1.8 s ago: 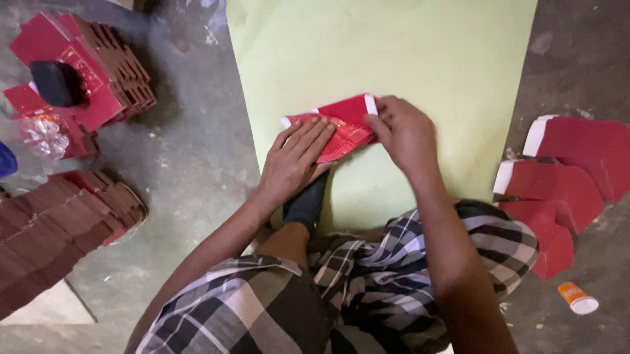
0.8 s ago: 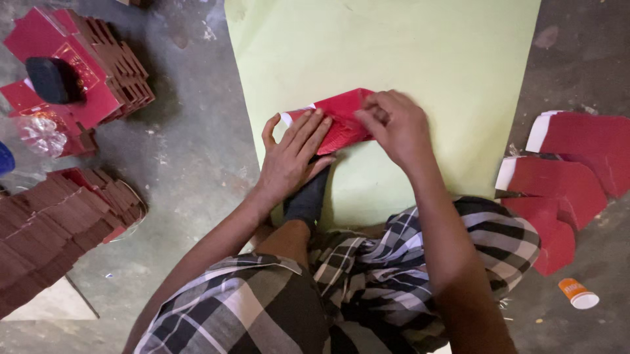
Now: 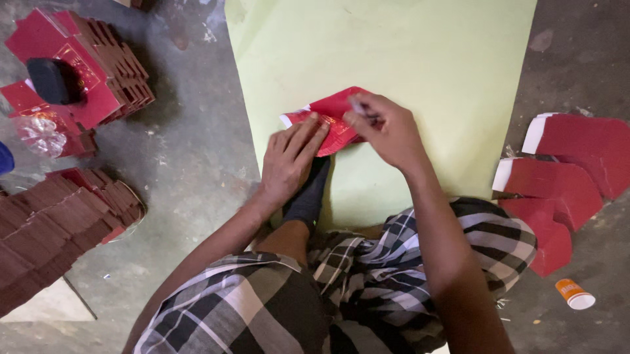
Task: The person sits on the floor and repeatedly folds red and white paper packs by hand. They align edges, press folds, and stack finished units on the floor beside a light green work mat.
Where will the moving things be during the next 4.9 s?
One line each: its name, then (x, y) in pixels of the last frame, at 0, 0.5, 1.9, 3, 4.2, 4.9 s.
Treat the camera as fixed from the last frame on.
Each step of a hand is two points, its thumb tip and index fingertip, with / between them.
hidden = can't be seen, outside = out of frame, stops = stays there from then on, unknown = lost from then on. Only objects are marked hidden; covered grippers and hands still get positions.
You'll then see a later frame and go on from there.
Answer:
stack of red paper packs with gold print: (332, 120) (330, 122) (323, 115) stops
left hand: (312, 148)/(323, 124) (309, 149)/(324, 126) (303, 147)/(310, 120) (303, 147)/(306, 121) (298, 144)/(295, 120) (301, 141)/(292, 117)
right hand: (349, 120)/(355, 103) (352, 119)/(356, 100) (337, 108)/(344, 91) (335, 104)/(342, 90) (331, 104)/(336, 88) (328, 103)/(335, 87)

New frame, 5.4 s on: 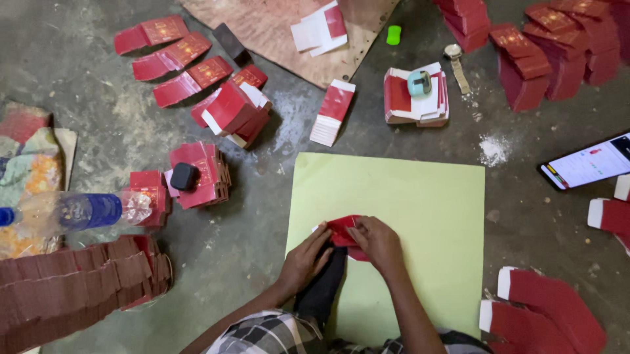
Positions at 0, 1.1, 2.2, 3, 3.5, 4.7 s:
stack of red paper packs with gold print: (345, 234) (370, 247) (364, 258) (359, 248) (378, 273) (378, 273)
stack of red and white paper blanks: (333, 112) (333, 112) (333, 112) (319, 121) (354, 257) (340, 261)
left hand: (328, 250)/(326, 232) (355, 250)/(349, 226) (310, 136)/(330, 133) (307, 132)/(320, 132) (350, 254)/(344, 243) (334, 265)/(346, 256)
right hand: (351, 230)/(358, 221) (357, 249)/(375, 234) (393, 249)/(395, 249) (386, 242)/(389, 244) (358, 268)/(370, 242) (349, 265)/(353, 258)

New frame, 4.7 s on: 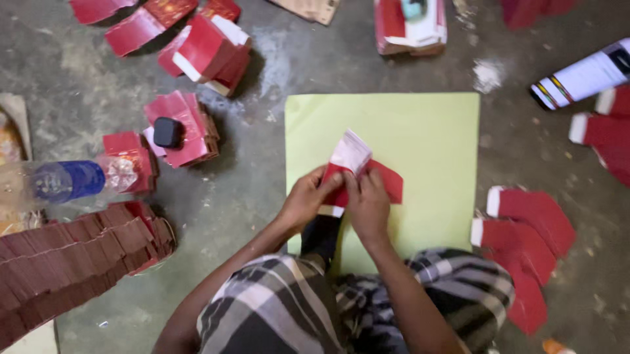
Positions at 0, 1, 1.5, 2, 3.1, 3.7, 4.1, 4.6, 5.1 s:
stack of red and white paper blanks: (343, 172) (398, 177) (421, 174) (403, 162) (394, 159) (381, 160) (405, 177) (377, 172) (364, 184)
left hand: (338, 176)/(347, 170) (377, 211)/(391, 195) (395, 215)/(405, 201) (391, 212)/(403, 195) (381, 199)/(386, 171) (372, 197)/(376, 164) (374, 224)/(379, 190) (362, 199)/(368, 170) (343, 197)/(347, 175)
right hand: (351, 176)/(353, 172) (407, 210)/(392, 203) (433, 220)/(436, 204) (420, 201)/(417, 199) (430, 204)/(429, 216) (412, 215)/(413, 221) (454, 202)/(435, 223) (409, 197)/(408, 214) (385, 200)/(387, 220)

